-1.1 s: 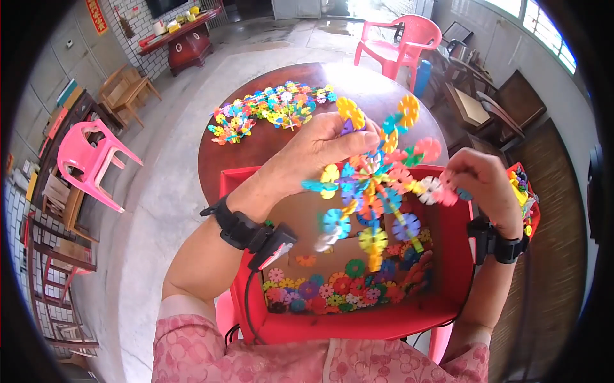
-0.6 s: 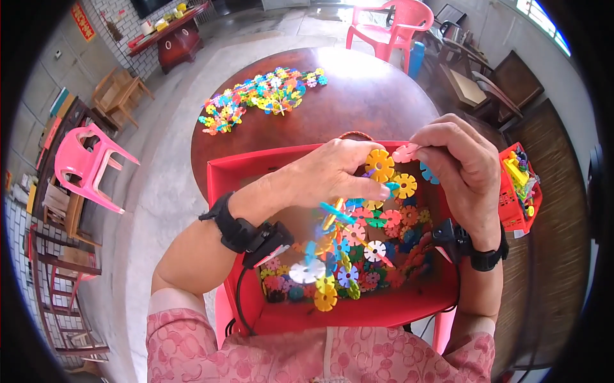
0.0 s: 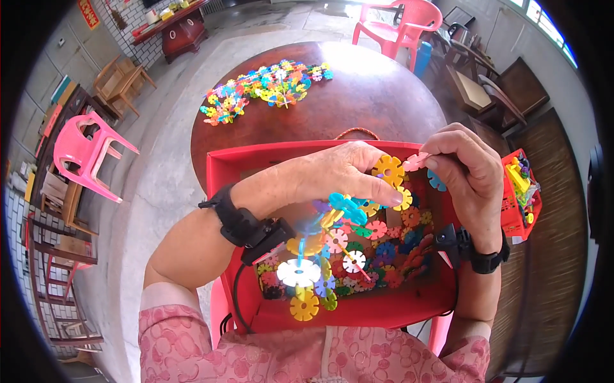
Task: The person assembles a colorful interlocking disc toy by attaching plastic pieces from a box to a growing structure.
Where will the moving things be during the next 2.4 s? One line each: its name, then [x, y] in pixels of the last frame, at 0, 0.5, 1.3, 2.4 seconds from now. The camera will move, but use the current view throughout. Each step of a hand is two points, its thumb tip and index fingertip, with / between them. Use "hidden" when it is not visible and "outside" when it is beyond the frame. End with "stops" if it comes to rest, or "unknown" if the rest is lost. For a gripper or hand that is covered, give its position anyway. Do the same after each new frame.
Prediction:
multicolored branching disc structure: [334, 228] [330, 238] [360, 201] [356, 183]
pink flower-shaped disc: [415, 162] [407, 180] [358, 89] [328, 68]
blue flower-shaped disc: [437, 179] [429, 197] [457, 142] [435, 160]
left hand: [391, 203]/[395, 193] [375, 217]/[384, 205] [374, 146]/[367, 136] [365, 109]/[357, 101]
right hand: [429, 155]/[428, 149] [414, 178]/[420, 170] [448, 120]/[443, 116] [428, 142]/[421, 136]

